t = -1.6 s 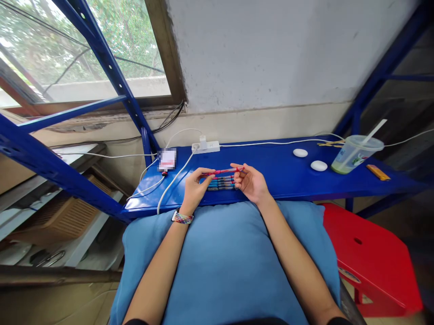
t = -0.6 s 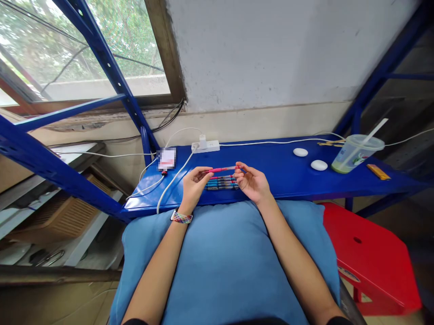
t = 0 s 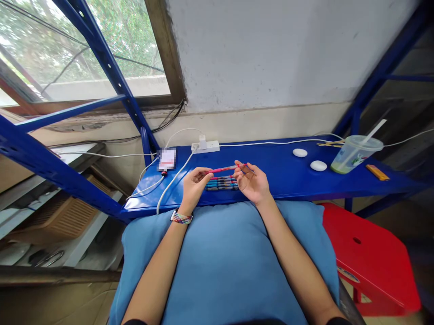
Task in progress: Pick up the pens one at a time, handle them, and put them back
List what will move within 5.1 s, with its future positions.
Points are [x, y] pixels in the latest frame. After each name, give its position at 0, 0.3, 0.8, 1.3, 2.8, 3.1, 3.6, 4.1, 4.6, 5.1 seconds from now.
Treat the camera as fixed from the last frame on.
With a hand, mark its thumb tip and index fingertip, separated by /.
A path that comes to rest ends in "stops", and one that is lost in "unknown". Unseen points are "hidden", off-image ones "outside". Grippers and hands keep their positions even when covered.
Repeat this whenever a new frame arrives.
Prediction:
red pen: [224, 169] [223, 168] [224, 167] [223, 169] [220, 179] stops
black pen: [222, 190] [222, 190] [222, 190] [222, 190] [222, 190] [222, 190] [222, 190] [222, 190] [222, 190] [222, 177]
left hand: [215, 174]/[212, 172] [212, 172]/[209, 171] [213, 173]/[211, 172] [212, 173]/[210, 169] [207, 167]/[209, 163] [208, 167]/[212, 164] [208, 172]/[214, 169] [205, 171]/[212, 172] [207, 172]/[213, 173] [215, 176]/[217, 175]
right hand: [245, 165]/[238, 161] [240, 168]/[235, 160] [243, 166]/[238, 158] [239, 165]/[236, 163] [237, 168]/[230, 163] [233, 172]/[225, 165] [231, 175]/[224, 170] [223, 187]/[224, 192] [225, 195]/[223, 194] [229, 174]/[229, 177]

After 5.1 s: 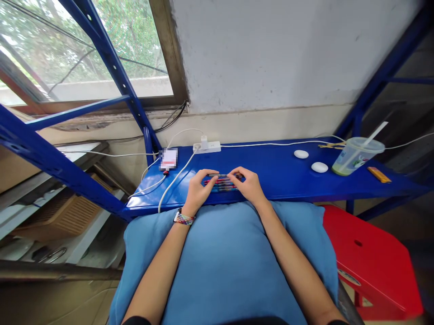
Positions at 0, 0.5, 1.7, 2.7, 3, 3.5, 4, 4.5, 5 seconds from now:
left hand: [217, 176]/[218, 175] [213, 174]/[214, 174] [210, 171]/[209, 179] [212, 172]/[206, 163] [206, 168]/[209, 174] [207, 168]/[206, 171] stops
right hand: [230, 174]/[230, 177] [234, 172]/[235, 171] [231, 173]/[231, 173] [237, 168]/[237, 169] [238, 168]/[238, 168] [243, 166]/[244, 167] [248, 161]/[251, 168] stops

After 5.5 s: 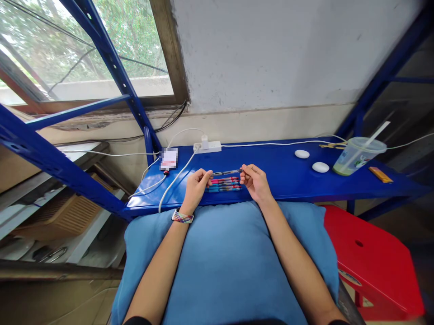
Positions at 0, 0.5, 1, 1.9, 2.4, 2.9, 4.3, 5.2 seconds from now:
left hand: [213, 171]/[210, 182] [210, 169]/[207, 186] [218, 176]/[214, 167] [217, 174]/[218, 173] [215, 173]/[214, 169] [217, 175]/[215, 172] stops
right hand: [242, 165]/[244, 171] [241, 167]/[242, 171] [242, 164]/[245, 171] [241, 165]/[244, 170] [244, 164]/[236, 165] [245, 167]/[238, 164] [245, 168]/[243, 164] [244, 167]/[243, 164]

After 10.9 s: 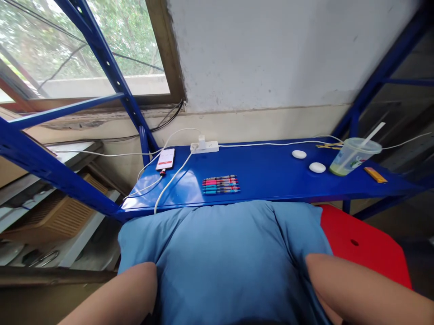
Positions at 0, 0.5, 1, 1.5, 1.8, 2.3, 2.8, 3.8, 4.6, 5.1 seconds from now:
blue pen: [221, 191] [221, 191] [221, 191] [221, 191] [221, 191] [221, 191] [221, 191] [222, 196] [221, 183] [222, 182]

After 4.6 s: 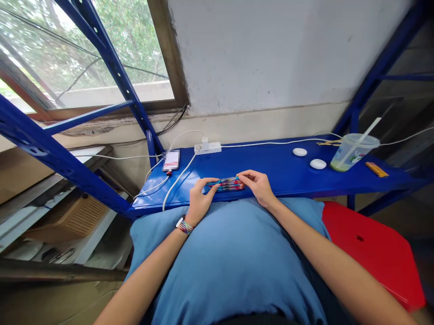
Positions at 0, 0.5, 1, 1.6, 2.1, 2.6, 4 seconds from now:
left hand: [218, 185]/[218, 182] [212, 180]/[215, 185] [213, 179]/[213, 183] [207, 177]/[206, 175] [206, 175]/[208, 183] [216, 181]/[214, 185] [217, 183]/[214, 181]
right hand: [238, 177]/[237, 177] [239, 176]/[238, 175] [241, 176]/[240, 174] [249, 169]/[250, 171] [252, 166]/[253, 170] [242, 172]/[245, 178] [242, 173]/[244, 178]

